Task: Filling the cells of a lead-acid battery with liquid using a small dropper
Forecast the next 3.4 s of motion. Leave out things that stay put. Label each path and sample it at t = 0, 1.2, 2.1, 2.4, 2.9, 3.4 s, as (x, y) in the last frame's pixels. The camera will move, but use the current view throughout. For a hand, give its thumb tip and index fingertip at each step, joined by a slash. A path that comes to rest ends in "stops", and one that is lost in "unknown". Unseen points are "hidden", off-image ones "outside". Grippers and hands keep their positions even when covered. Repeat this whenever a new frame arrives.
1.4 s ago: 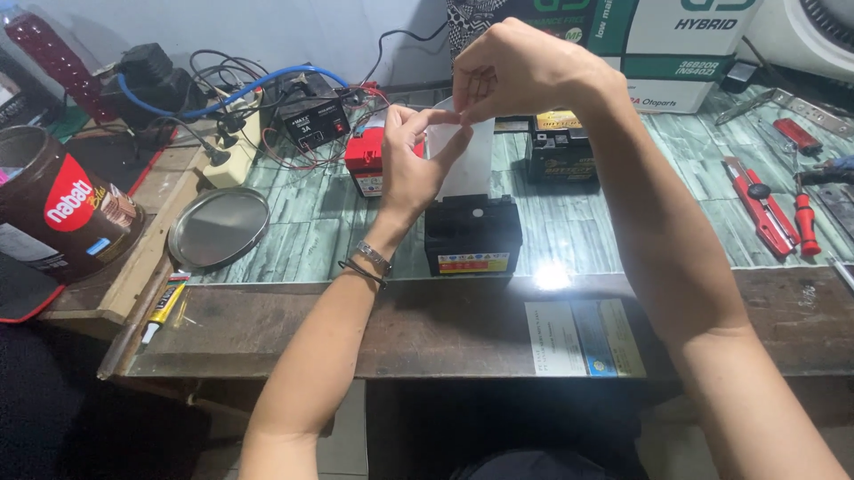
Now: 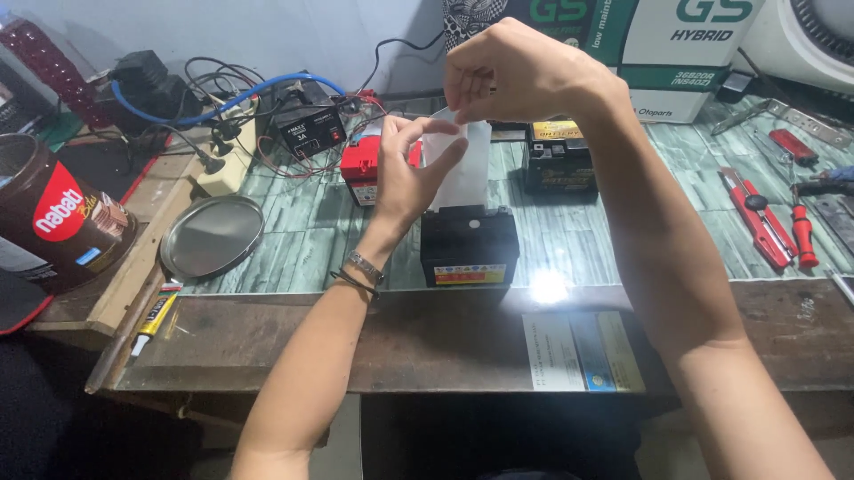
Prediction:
thin clear syringe with white plunger: (462, 127) (462, 132) (460, 130) (455, 127) (435, 113) (435, 113)
left hand: (465, 142)/(456, 128) (466, 144)/(457, 138) (472, 147)/(458, 133) (463, 137)/(457, 136) (444, 124)/(441, 120) (445, 124)/(441, 118)
right hand: (459, 119)/(462, 108) (455, 84)/(453, 75) (455, 84)/(459, 77) (445, 67)/(456, 62) (445, 117)/(448, 105) (443, 123)/(446, 111)

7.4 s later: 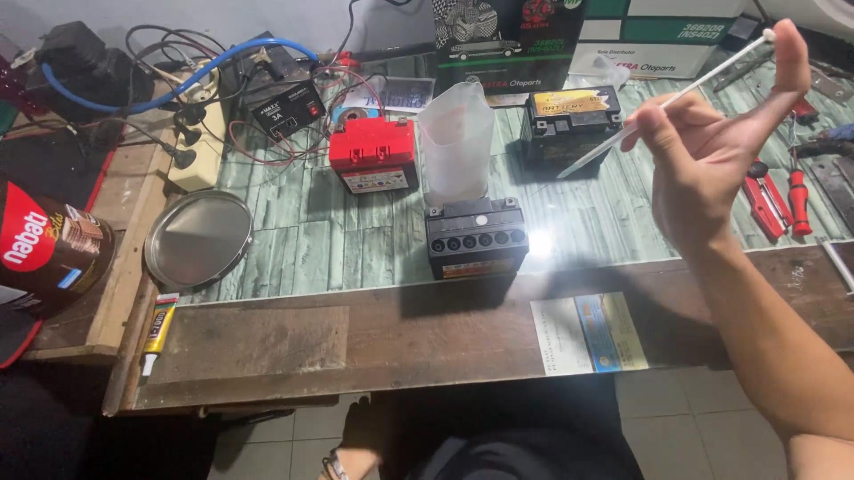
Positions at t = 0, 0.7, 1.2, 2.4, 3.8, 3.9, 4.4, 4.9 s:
thin clear syringe with white plunger: (647, 117) (501, 170) (462, 190) (461, 212) (463, 210) (474, 196) (514, 62) (472, 131)
right hand: (636, 108)/(773, 42) (481, 186)/(544, 91) (456, 213)/(483, 122) (460, 219)/(467, 150) (461, 215)/(459, 202) (471, 200)/(474, 185) (509, 35)/(532, 52) (464, 123)/(480, 108)

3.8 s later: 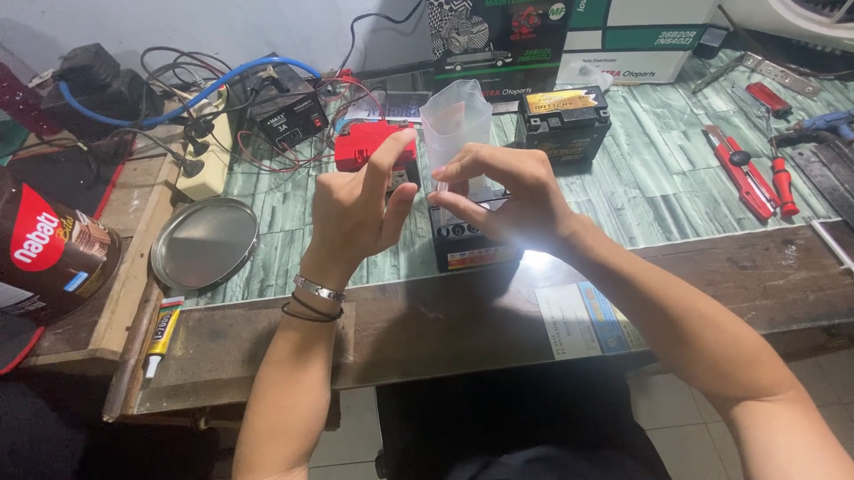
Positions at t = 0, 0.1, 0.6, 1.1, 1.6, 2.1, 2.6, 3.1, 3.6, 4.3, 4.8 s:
thin clear syringe with white plunger: (442, 188) (452, 173) (481, 36) (449, 116) (438, 115) (444, 128) (449, 128) (449, 125) stops
left hand: (413, 191)/(409, 135) (408, 187)/(405, 131) (393, 157)/(390, 123) (413, 140)/(406, 111) (448, 136)/(431, 108) (452, 134)/(444, 125) (455, 134)/(443, 134) (457, 135)/(446, 134) stops
right hand: (441, 194)/(437, 179) (449, 177)/(450, 160) (474, 10)/(497, 25) (440, 109)/(454, 92) (436, 108)/(446, 109) (439, 130)/(450, 125) (419, 133)/(448, 114) (442, 111)/(448, 93) (445, 95)/(447, 73) (442, 69)/(452, 49) (444, 67)/(450, 53)

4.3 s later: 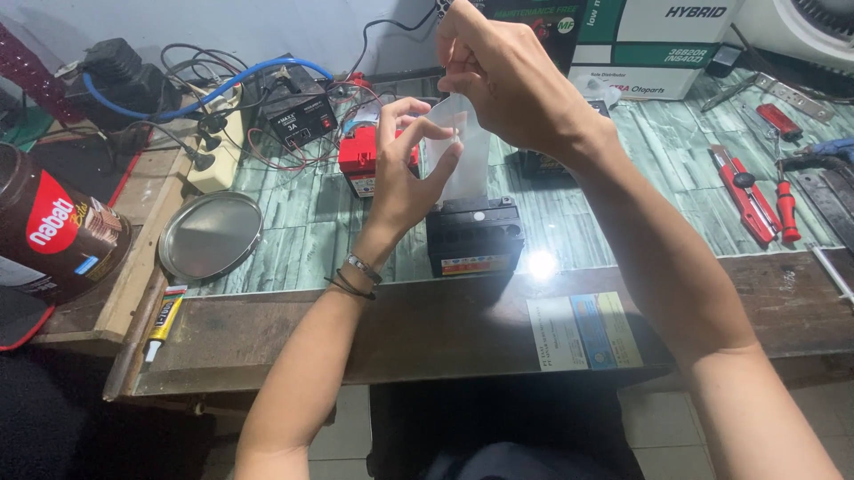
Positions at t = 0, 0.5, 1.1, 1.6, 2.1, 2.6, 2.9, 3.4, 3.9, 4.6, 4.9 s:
thin clear syringe with white plunger: (455, 131) (456, 130) (450, 124) (445, 123) (516, 58) (497, 149) (485, 159) (479, 163) (459, 194) (470, 191) (469, 197)
left hand: (461, 142)/(451, 141) (462, 144)/(452, 137) (454, 138)/(450, 140) (454, 139)/(446, 129) (388, 142)/(399, 112) (392, 153)/(402, 123) (393, 154)/(402, 123) (400, 156)/(410, 127) (402, 157)/(414, 127) (411, 157)/(427, 127) (412, 157)/(427, 129)
right hand: (446, 76)/(454, 58) (447, 74)/(452, 62) (434, 85)/(443, 52) (441, 135)/(435, 60) (512, 55)/outside (482, 162)/(550, 59) (470, 178)/(521, 77) (464, 185)/(509, 85) (456, 213)/(473, 127) (466, 200)/(492, 124) (465, 205)/(491, 129)

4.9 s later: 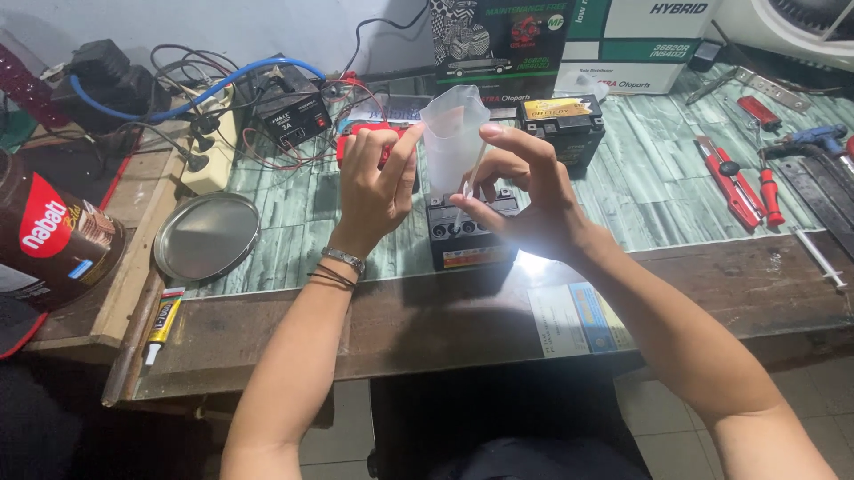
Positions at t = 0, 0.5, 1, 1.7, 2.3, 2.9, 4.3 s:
thin clear syringe with white plunger: (468, 188) (466, 192) (466, 189) (466, 189) (465, 187) (464, 190) (440, 99)
left hand: (409, 152)/(424, 123) (422, 161)/(430, 137) (426, 161)/(432, 142) (426, 161)/(438, 136) (427, 161)/(438, 136) (429, 162)/(438, 136) (438, 99)/(430, 82)
right hand: (464, 196)/(489, 120) (459, 203)/(492, 129) (456, 197)/(489, 128) (459, 198)/(479, 142) (458, 201)/(464, 162) (456, 193)/(458, 178) (450, 87)/(449, 81)

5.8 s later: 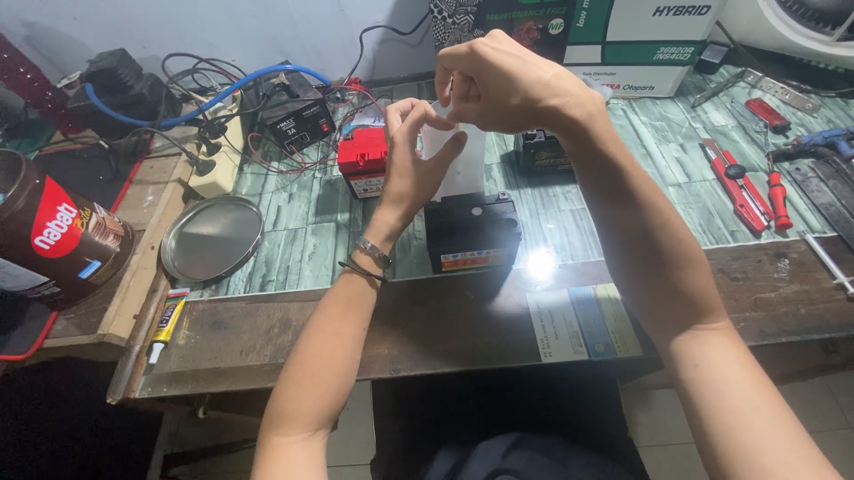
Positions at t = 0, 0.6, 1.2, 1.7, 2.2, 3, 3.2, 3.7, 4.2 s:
thin clear syringe with white plunger: (452, 124) (457, 122) (457, 121) (457, 119) (456, 122) (448, 100) (443, 98) stops
left hand: (463, 136)/(448, 133) (464, 133)/(451, 132) (464, 133)/(451, 134) (462, 136)/(450, 134) (470, 138)/(458, 125) (454, 117)/(448, 116) (452, 116)/(444, 114) stops
right hand: (449, 109)/(453, 106) (456, 94)/(449, 82) (458, 75)/(450, 59) (463, 59)/(453, 50) (459, 72)/(455, 80) (442, 83)/(444, 48) (430, 114)/(411, 24) stops

